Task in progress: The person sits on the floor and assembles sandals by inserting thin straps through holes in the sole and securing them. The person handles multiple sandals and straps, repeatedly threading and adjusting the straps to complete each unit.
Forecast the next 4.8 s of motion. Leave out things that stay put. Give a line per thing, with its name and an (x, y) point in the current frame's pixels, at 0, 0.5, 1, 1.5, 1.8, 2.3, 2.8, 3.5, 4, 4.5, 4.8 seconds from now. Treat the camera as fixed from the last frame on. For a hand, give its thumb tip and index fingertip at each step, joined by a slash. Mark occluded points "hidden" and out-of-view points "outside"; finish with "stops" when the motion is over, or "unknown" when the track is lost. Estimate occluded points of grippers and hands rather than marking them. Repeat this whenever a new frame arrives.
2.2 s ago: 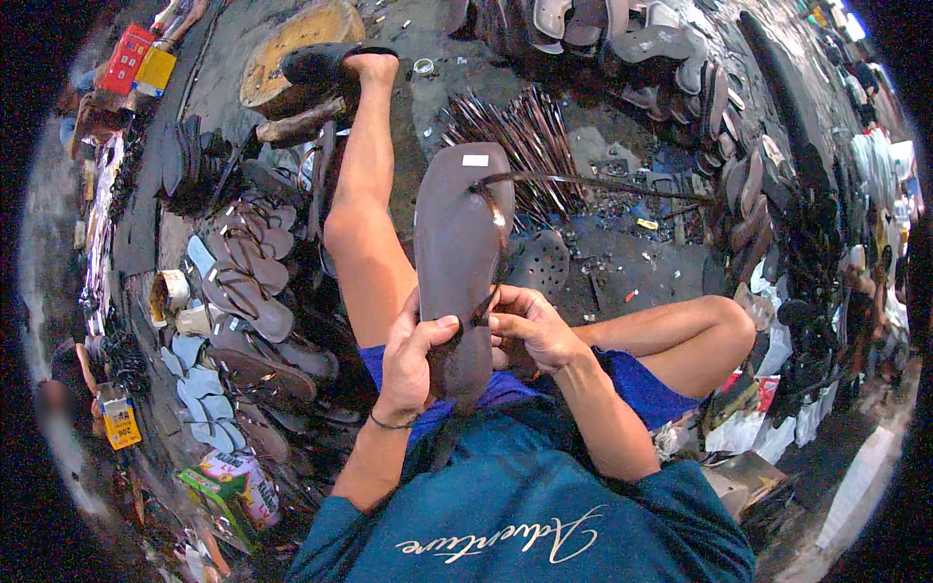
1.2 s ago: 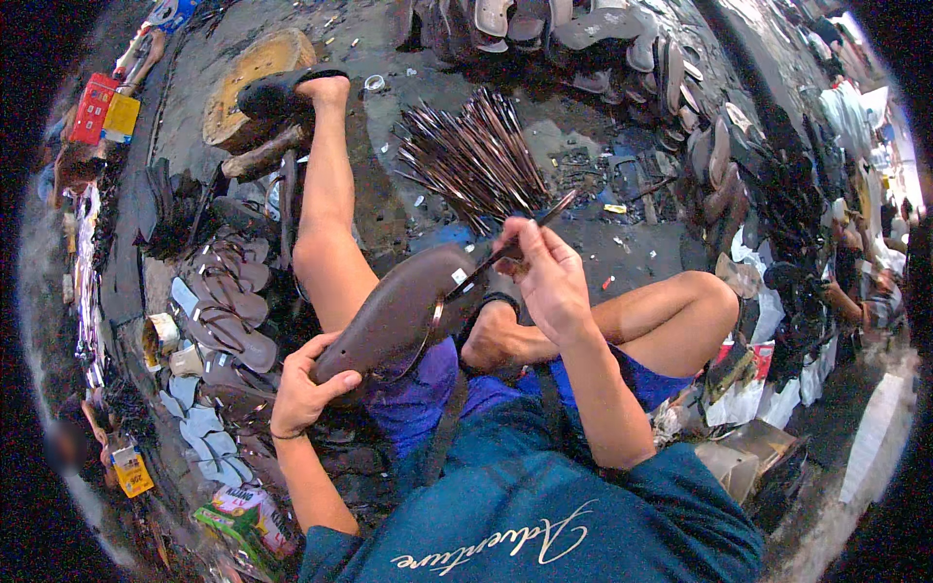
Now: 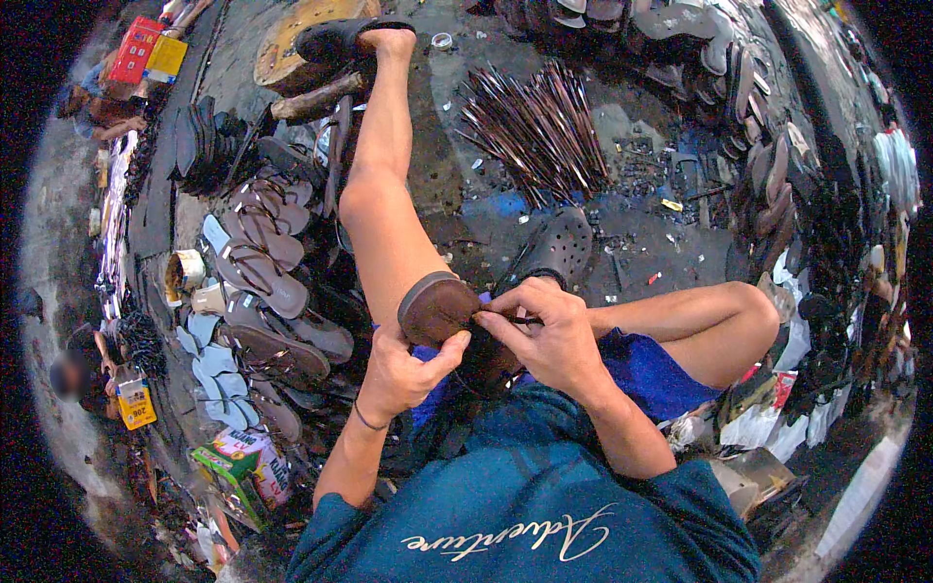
brown flip-flop with thin straps: (442, 318) (453, 328) (504, 276) (236, 308) hidden hidden hidden hidden (264, 277) stops
brown sandal sole with white sticker: hidden hidden hidden hidden hidden hidden hidden hidden (421, 216) (406, 324) (406, 324)
brown sandal sole with white sticker: hidden hidden hidden (788, 170) (788, 170) (788, 170) (768, 157) (580, 136) stops
stack of brown and black soles: (767, 189) (767, 189) (767, 189) (767, 189) (756, 203) (772, 230) (765, 210) (659, 154) (659, 162) stops
left hand: (463, 343)/(457, 316) (469, 350)/(463, 311) (454, 353)/(458, 296) (278, 320)/(239, 303) (208, 354)/(163, 364) (655, 156)/(657, 135) (746, 195)/(725, 173) (674, 210)/(650, 231) (399, 197)/(357, 158) (445, 200)/(421, 175) (497, 154)/(503, 163)
right hand: (486, 321)/(495, 312) (502, 340)/(503, 327) (575, 234)/(572, 214) (650, 155)/(665, 135) (756, 187)/(771, 200) (784, 223)/(770, 247) (767, 210)/(763, 231) (662, 205)/(682, 171) (495, 180)/(505, 155) (518, 144)/(532, 143) (532, 171)/(533, 177)

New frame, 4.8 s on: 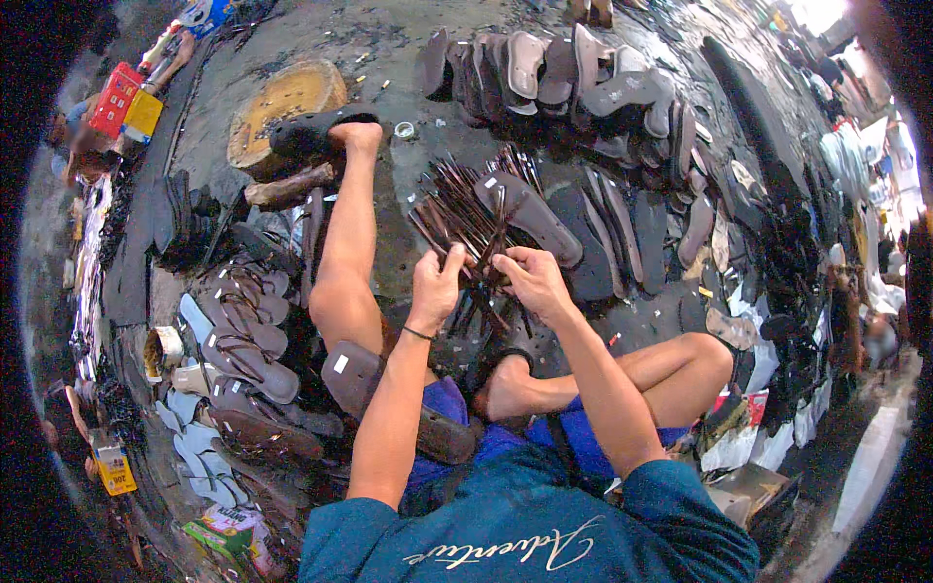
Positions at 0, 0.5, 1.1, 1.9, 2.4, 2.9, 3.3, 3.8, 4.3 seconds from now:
thin brown sandal strap: (496, 255) (510, 262) (497, 279) (501, 303) (479, 296) (363, 348) (405, 315) (458, 322) (458, 337)
left hand: (461, 247)/(467, 255) (464, 252)/(441, 226) (462, 282)/(454, 271) (494, 322)/(493, 313) (461, 286)/(450, 268) (310, 328)/(287, 300) (396, 295)/(385, 269) (417, 283)/(406, 256) (421, 294)/(417, 265)
right hand: (494, 260)/(495, 264) (508, 275)/(505, 280) (480, 295)/(483, 273) (498, 310)/(496, 302) (483, 319)/(483, 290) (436, 325)/(428, 319) (509, 231)/(525, 222) (476, 340)/(466, 325) (483, 353)/(469, 344)

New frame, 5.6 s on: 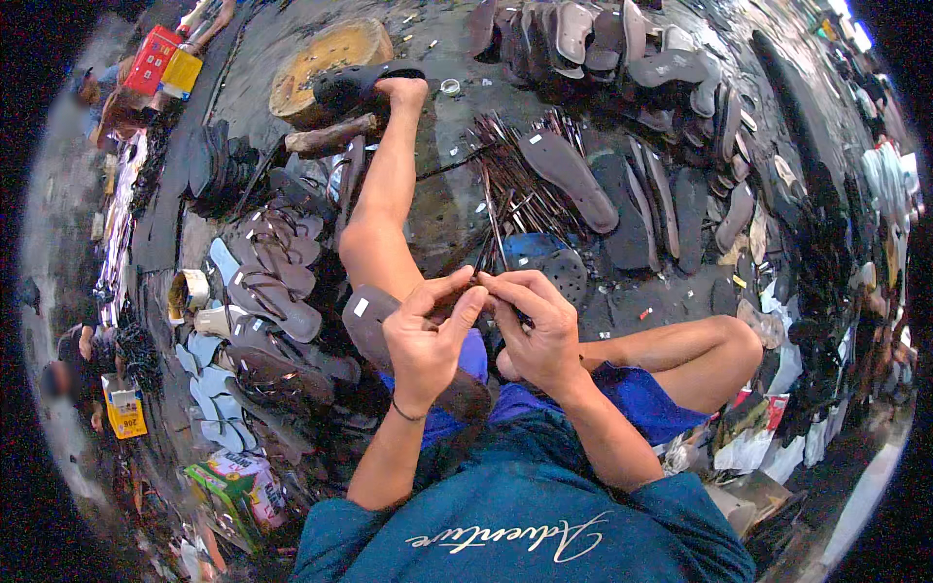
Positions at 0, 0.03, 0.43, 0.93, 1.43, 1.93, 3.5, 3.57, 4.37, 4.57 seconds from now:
brown sandal sole with white sticker: (414, 356) (414, 356) (414, 356) (417, 353) (463, 341) (470, 343) (575, 407) (575, 406) (527, 353) (533, 351)
thin brown sandal strap: (483, 275) (481, 276) (478, 275) (474, 291) (495, 340) (495, 343) hidden hidden (559, 352) (563, 350)
left hand: (472, 291)/(463, 267) (471, 294)/(463, 270) (473, 289)/(465, 266) (406, 335)/(354, 309) (471, 354)/(454, 329) (464, 360)/(456, 342) (543, 405)/(548, 338) (549, 405)/(560, 340) (527, 387)/(514, 355) (521, 375)/(514, 349)
right hand: (487, 298)/(486, 273) (488, 301)/(485, 275) (490, 298)/(485, 281) (477, 302)/(474, 295) (494, 342)/(503, 333) (490, 346)/(493, 332) (587, 429)/(566, 385) (587, 428)/(565, 383) (559, 373)/(547, 347) (562, 358)/(554, 331)

